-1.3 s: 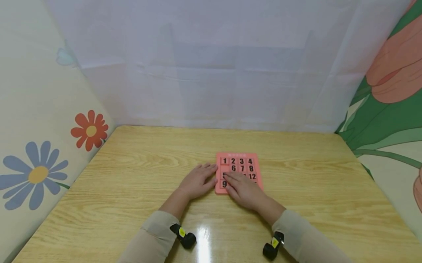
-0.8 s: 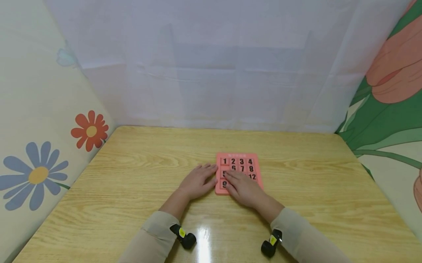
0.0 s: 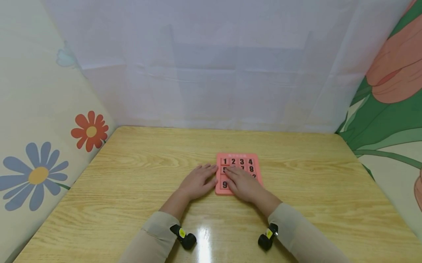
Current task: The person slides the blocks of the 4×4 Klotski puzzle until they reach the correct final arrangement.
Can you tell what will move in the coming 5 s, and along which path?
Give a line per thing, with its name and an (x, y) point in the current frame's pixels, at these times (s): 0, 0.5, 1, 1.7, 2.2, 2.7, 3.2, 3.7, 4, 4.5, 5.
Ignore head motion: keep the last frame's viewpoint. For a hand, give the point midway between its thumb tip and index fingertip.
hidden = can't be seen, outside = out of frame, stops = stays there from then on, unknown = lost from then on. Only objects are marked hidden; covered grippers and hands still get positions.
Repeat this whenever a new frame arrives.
pink number 9 tile: (225, 185) (225, 185) (225, 185) (225, 185) (224, 184) (225, 184) (225, 180) (225, 177) stops
right hand: (211, 173) (212, 172) (213, 174) (214, 187) (212, 194) (212, 193) (212, 190) (212, 186) (212, 184) (218, 187) (221, 190)

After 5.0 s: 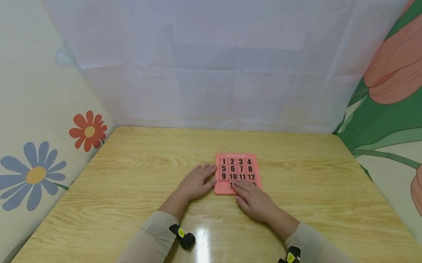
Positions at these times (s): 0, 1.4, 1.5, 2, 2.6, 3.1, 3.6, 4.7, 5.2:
pink number 13 tile: (233, 185) (224, 185) stops
pink number 14 tile: hidden hidden hidden (242, 185) (241, 185) (236, 185) stops
right hand: (220, 190) (214, 190) (217, 190) (227, 191) (224, 191) (220, 191) (217, 191) (237, 192) (234, 192)

